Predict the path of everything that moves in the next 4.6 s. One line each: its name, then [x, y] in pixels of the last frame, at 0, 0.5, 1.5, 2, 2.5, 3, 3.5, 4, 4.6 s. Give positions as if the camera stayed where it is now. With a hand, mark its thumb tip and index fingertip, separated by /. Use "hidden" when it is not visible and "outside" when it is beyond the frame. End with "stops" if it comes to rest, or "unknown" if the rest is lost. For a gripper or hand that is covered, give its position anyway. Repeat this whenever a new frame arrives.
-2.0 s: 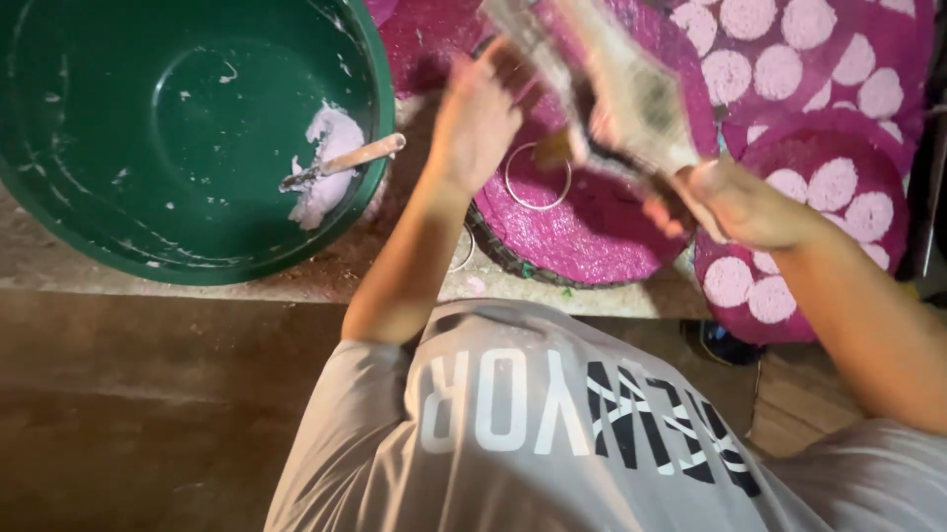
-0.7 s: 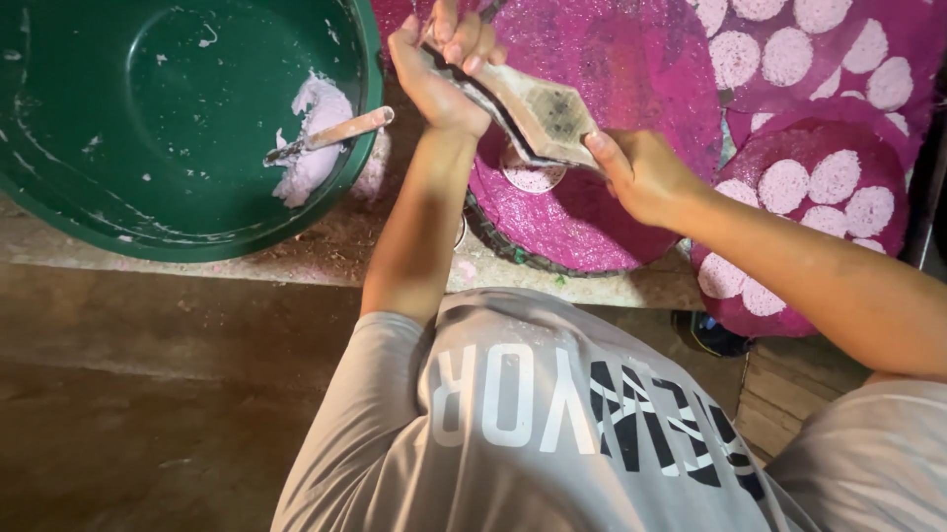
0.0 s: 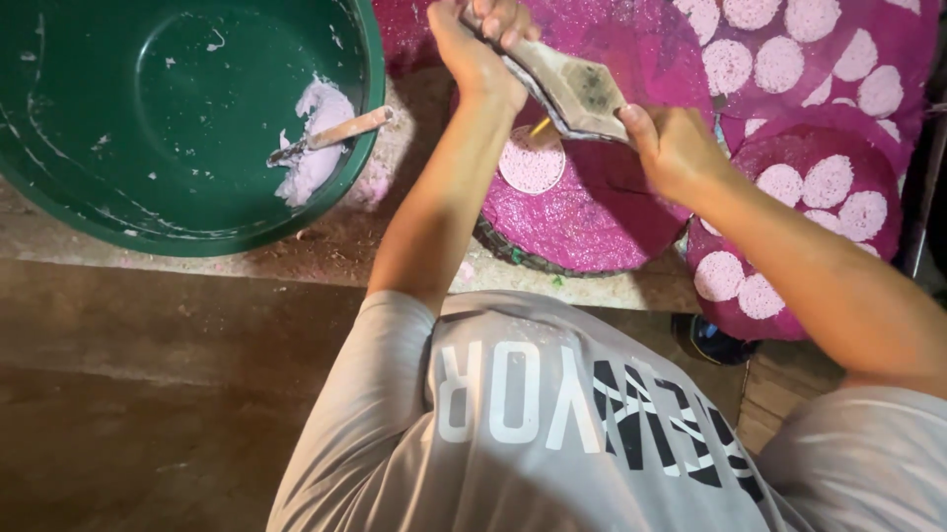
wooden dough press with brass nozzle: [570, 96] [597, 80] [592, 261] [566, 470] [298, 275] [7, 224] [78, 228] outside [155, 171]
wooden-handled spatula: [331, 136] [331, 136] [331, 136] [331, 136] [314, 129] [299, 124] [351, 138] [278, 203] [233, 160]
left hand: outside/[477, 21] [477, 115]/[485, 98] [595, 327]/[642, 249] [531, 421]/[539, 386] [266, 300]/[303, 283] [97, 242]/[71, 224] [150, 230]/[148, 219] [61, 231]/[21, 218] [189, 216]/[83, 129]
right hand: [625, 111]/[639, 151] [652, 121]/[627, 154] [663, 331]/[688, 291] [660, 474]/[644, 414] [433, 140]/[419, 154] [353, 116]/[351, 108] [395, 147]/[410, 147] [307, 209]/[313, 203] [294, 153]/[290, 147]

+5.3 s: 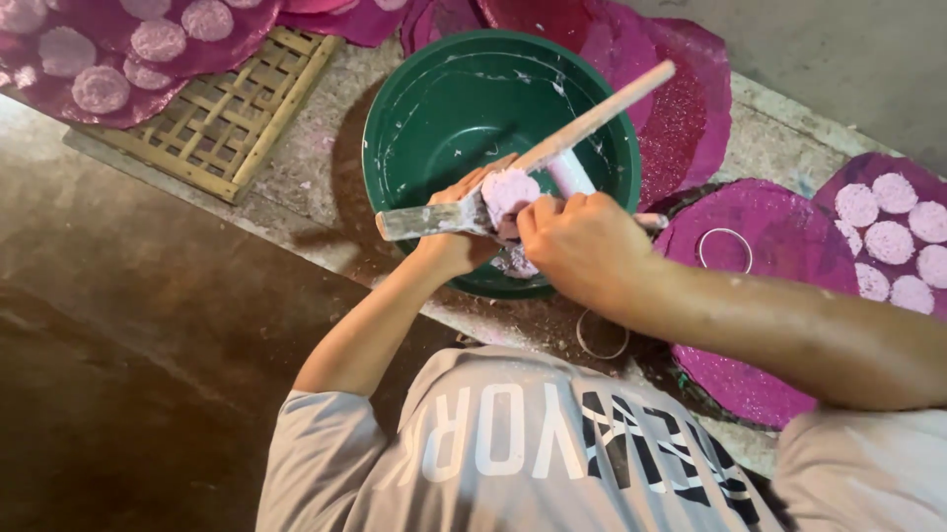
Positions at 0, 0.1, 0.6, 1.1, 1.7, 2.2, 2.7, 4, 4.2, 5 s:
wooden dough press with brass nozzle: [500, 199] [494, 203] [495, 199] [472, 159] [442, 154] [448, 134] [403, 97] [803, 331] [864, 330] [904, 328]
white ring mold: [724, 254] [724, 254] [724, 254] [724, 254] [724, 254] [724, 254] [724, 254] [724, 254] [724, 254] [715, 290]
wooden-handled spatula: [577, 220] [582, 225] [582, 234] [544, 183] [565, 174] [546, 217] [549, 219] [615, 238] stops
left hand: [517, 225]/[513, 168] [514, 229]/[511, 175] [510, 216]/[500, 143] [516, 196]/[492, 107] [483, 166]/[455, 95] [487, 149]/[451, 84] [442, 117]/[411, 75] [742, 341]/[758, 312] [696, 234]/[704, 209] [680, 308]/[703, 296]
right hand: [556, 236]/[557, 228] [565, 239]/[565, 228] [565, 232]/[569, 223] [602, 208]/[593, 186] [660, 225]/[636, 189] [572, 243]/[555, 201] [569, 244]/[556, 220] [870, 426]/[794, 339] [867, 438]/[799, 348] [891, 418]/[840, 342]

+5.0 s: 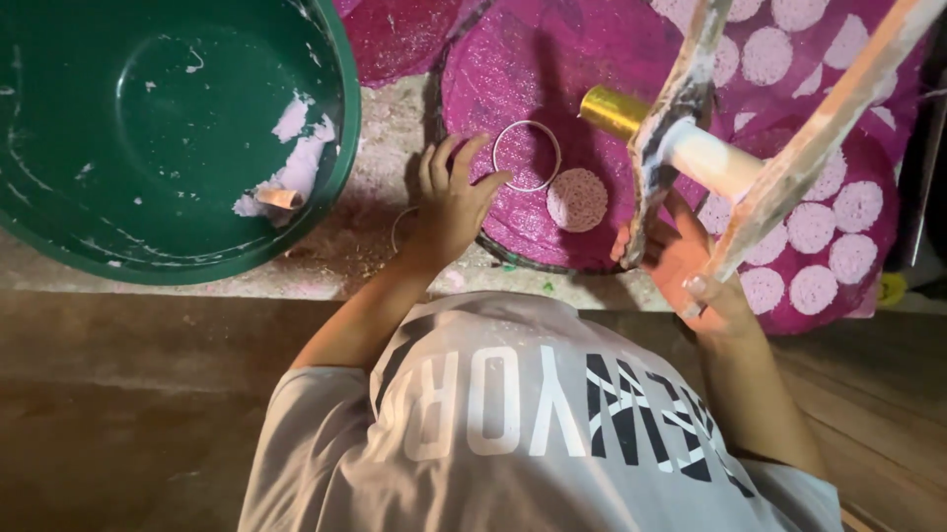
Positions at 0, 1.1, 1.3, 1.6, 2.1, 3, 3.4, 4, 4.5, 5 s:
wooden dough press with brass nozzle: [703, 155] [641, 164] [627, 165] [589, 161] [598, 134] [586, 137] [657, 160] [761, 158] [600, 113] [530, 87]
white ring mold: [525, 155] [534, 150] [534, 150] [534, 150] [534, 150] [534, 150] [534, 150] [515, 87] [487, 89] [487, 89]
left hand: [495, 194]/[512, 171] [501, 61]/[556, 16] [497, 56]/[532, 29] [459, 45]/[479, 34] outside/[518, 19] [474, 1]/[504, 21] [512, 139]/[521, 56] [526, 144]/[512, 30] outside outside
right hand: [688, 286]/[651, 185] [745, 194]/[685, 218] [717, 203]/[674, 230] [668, 203]/[646, 249] [658, 185]/[640, 200] [633, 185]/[616, 201] [701, 240]/[640, 186] [793, 260]/[717, 177] [669, 139]/[629, 177] [594, 92]/[596, 155]

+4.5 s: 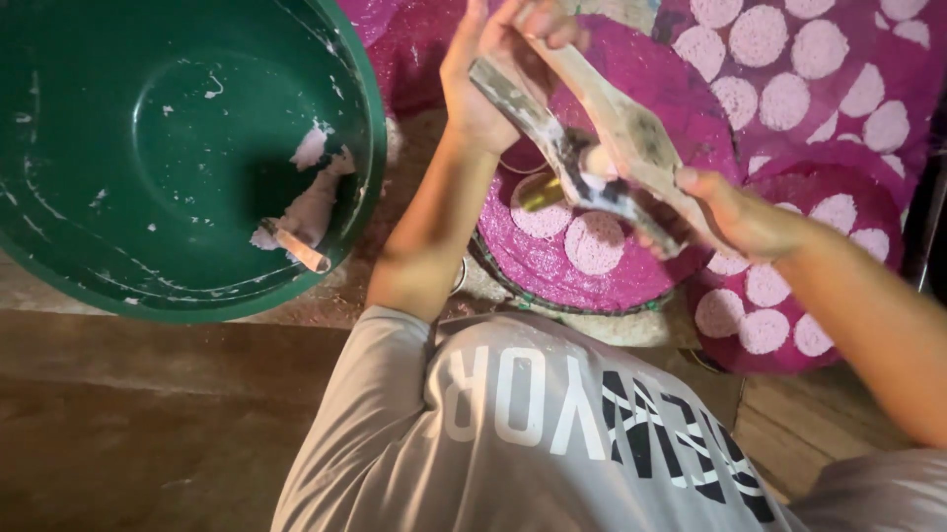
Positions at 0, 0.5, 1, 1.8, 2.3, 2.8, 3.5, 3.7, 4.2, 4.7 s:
wooden dough press with brass nozzle: [610, 151] [539, 123] [533, 99] [534, 84] [557, 70] [694, 141] [754, 180] [591, 290] [502, 498] [216, 343]
white ring mold: [524, 145] [524, 145] [524, 145] [524, 145] [524, 145] [497, 150] [529, 105] [537, 94] stops
left hand: outside/[526, 17] [398, 9]/[425, 33] outside/[421, 1] outside [448, 106]/[451, 78] [471, 177]/[461, 102] [603, 186]/[659, 64] [582, 315]/[647, 255] [460, 468]/[474, 422] [168, 431]/[232, 380]
right hand: [678, 174]/[636, 207] [603, 130]/[603, 186] [586, 119]/[579, 127] [586, 104]/[592, 139] [608, 132]/[576, 135] [716, 207]/[654, 190] [709, 275]/[695, 258] [648, 352]/[685, 293] [608, 525]/[607, 450] [288, 228]/[256, 241]

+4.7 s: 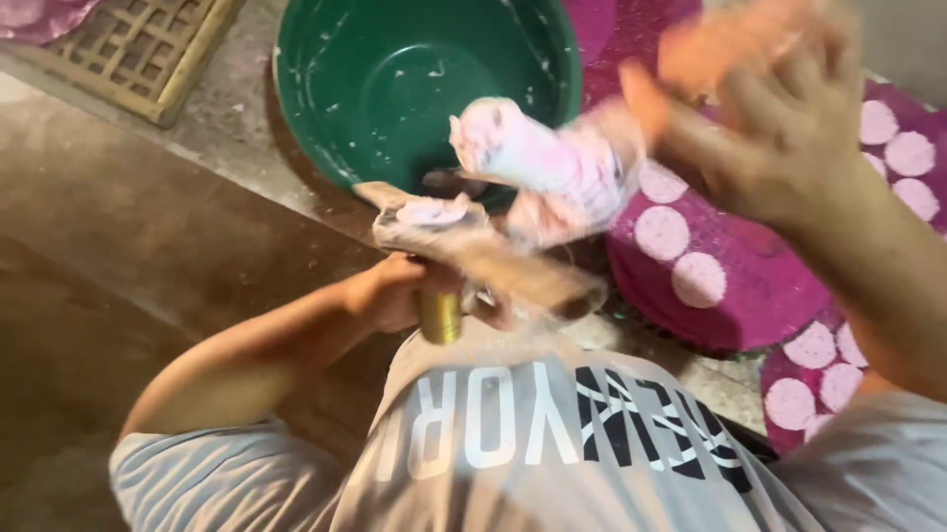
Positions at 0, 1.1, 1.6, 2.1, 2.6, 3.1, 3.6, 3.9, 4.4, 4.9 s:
wooden dough press with brass nozzle: [488, 222] [437, 167] [380, 99] [386, 85] [441, 166] [438, 153] [396, 85] [412, 78] [446, 118] [572, 265]
wooden-handled spatula: [456, 182] [514, 190] [454, 171] [477, 166] [531, 182] [507, 179] [447, 158] [484, 123] [510, 189] [510, 189]
left hand: [425, 270]/[469, 261] [458, 195]/[452, 132] [401, 110]/[368, 62] [406, 107]/[360, 34] [451, 182]/[440, 132] [452, 182]/[439, 109] [415, 103]/[375, 37] [421, 97]/[398, 45] [443, 194]/[455, 155] [540, 285]/[551, 252]
right hand: [662, 131]/[661, 123] [498, 194]/[497, 174] [485, 199]/[464, 152] [505, 185]/[490, 152] [501, 199]/[501, 183] [487, 187]/[487, 179] [482, 186]/[462, 145] [507, 157]/[495, 123] [534, 200]/[537, 131] [621, 323]/[692, 221]

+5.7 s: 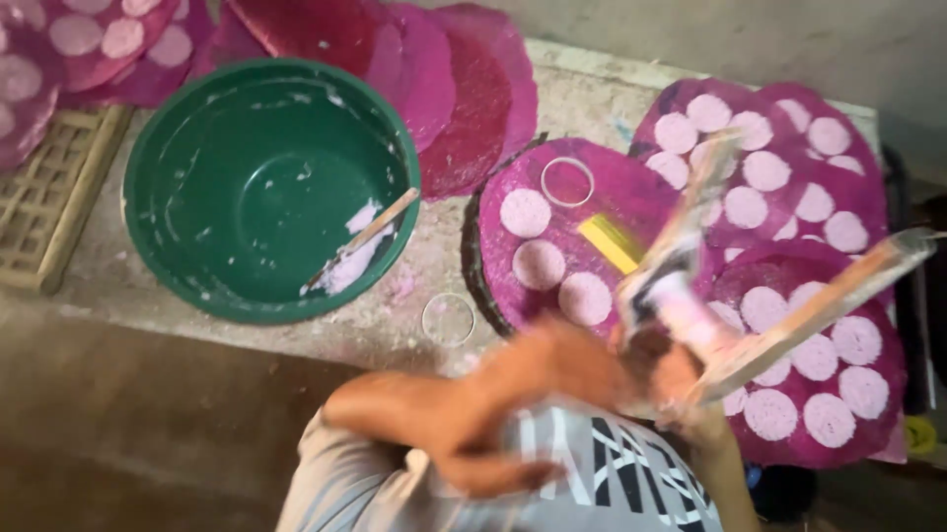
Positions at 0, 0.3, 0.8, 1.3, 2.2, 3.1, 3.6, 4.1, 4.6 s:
wooden dough press with brass nozzle: [684, 310] [710, 304] [731, 322] [721, 351] [748, 318] [692, 291] [676, 289] [591, 300] [607, 260]
white ring mold: [567, 182] [567, 182] [567, 182] [567, 182] [537, 209] [522, 242] stops
round tray with magenta mat: [589, 248] [589, 248] [589, 248] [589, 248] [576, 262] [580, 253] stops
left hand: [571, 434]/[611, 364] outside outside/[751, 478] [561, 339]/[595, 295] [465, 257]/[462, 236] [485, 266]/[481, 230] [478, 294]/[459, 250] [485, 221]/[543, 165] [501, 190]/[530, 154]
right hand: [663, 404]/[633, 305] [684, 395]/[671, 293] [696, 382]/[679, 304] [691, 429]/[687, 338] [705, 391]/[707, 317] [672, 374]/[664, 296] [658, 373]/[638, 300] [681, 337]/[620, 352] [690, 286]/[650, 312]

